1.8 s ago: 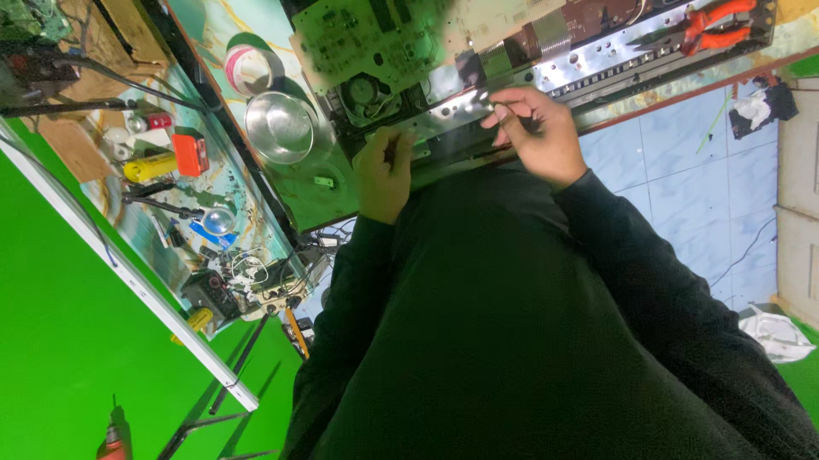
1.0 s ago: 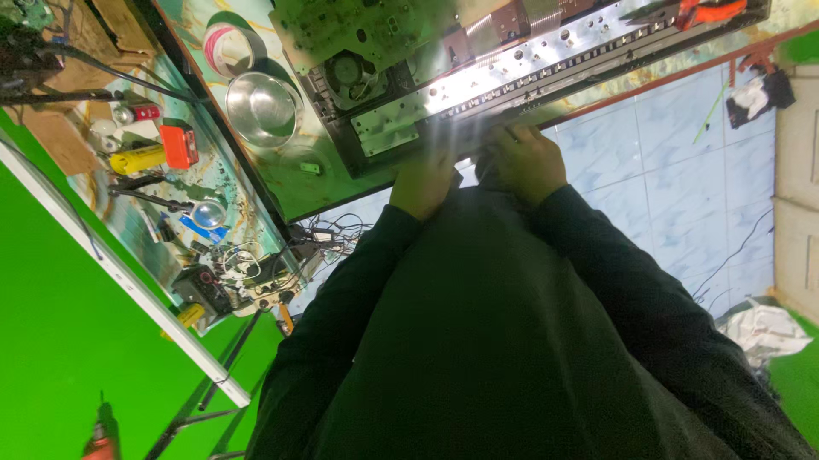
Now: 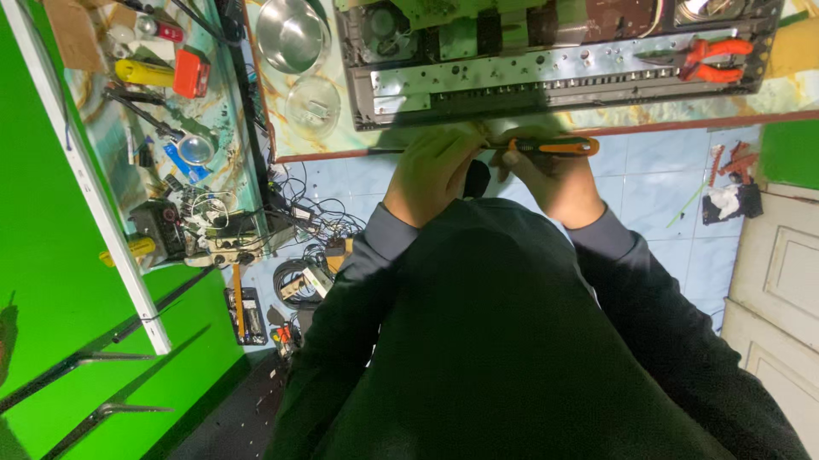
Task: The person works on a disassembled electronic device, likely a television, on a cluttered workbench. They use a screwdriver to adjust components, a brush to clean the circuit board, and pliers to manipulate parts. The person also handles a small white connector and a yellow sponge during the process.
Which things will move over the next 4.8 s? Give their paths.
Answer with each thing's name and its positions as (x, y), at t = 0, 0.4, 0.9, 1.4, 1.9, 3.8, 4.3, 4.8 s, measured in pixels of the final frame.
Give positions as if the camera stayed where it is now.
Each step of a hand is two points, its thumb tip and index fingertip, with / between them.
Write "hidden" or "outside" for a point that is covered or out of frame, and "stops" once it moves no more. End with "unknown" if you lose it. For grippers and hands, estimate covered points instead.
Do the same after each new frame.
orange and black screwdriver: (514, 146) (557, 179) (489, 130) (466, 115) (466, 114) (450, 100) (484, 34) (384, 67)
left hand: (467, 153)/(475, 136) (434, 177)/(446, 158) (346, 99)/(352, 80) (375, 74)/(379, 54) (379, 80)/(383, 66) (386, 93)/(389, 74) (378, 79)/(374, 71) (379, 96)/(393, 63)
right hand: (519, 152)/(514, 137) (481, 170)/(477, 166) (401, 105)/(396, 98) (402, 81)/(403, 81) (402, 84)/(404, 84) (391, 79)/(398, 81) (463, 38)/(455, 47) (411, 86)/(422, 69)

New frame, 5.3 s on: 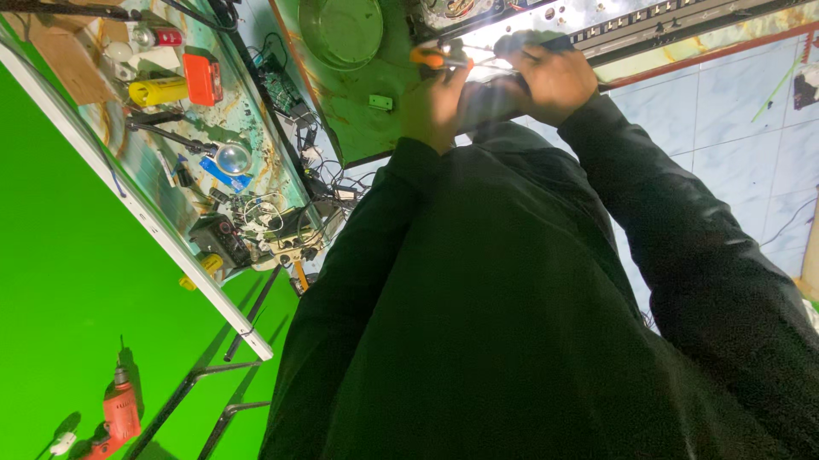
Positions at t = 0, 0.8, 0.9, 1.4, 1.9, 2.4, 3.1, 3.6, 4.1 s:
orange and black screwdriver: (465, 63) (455, 19) (456, 19) (465, 29) (576, 4) outside outside outside (696, 71)
left hand: (471, 85)/(468, 53) (474, 80)/(453, 34) (473, 82)/(451, 36) (477, 83)/(458, 38) (506, 71)/(502, 49) (563, 43)/outside (579, 20)/(573, 12) (585, 24)/(576, 3) (562, 97)/(570, 67)
right hand: (500, 85)/(503, 48) (486, 54)/(494, 25) (488, 53)/(497, 26) (508, 62)/(509, 44) (603, 27)/(608, 6) outside (612, 4)/outside (617, 5)/outside (638, 56)/(619, 52)

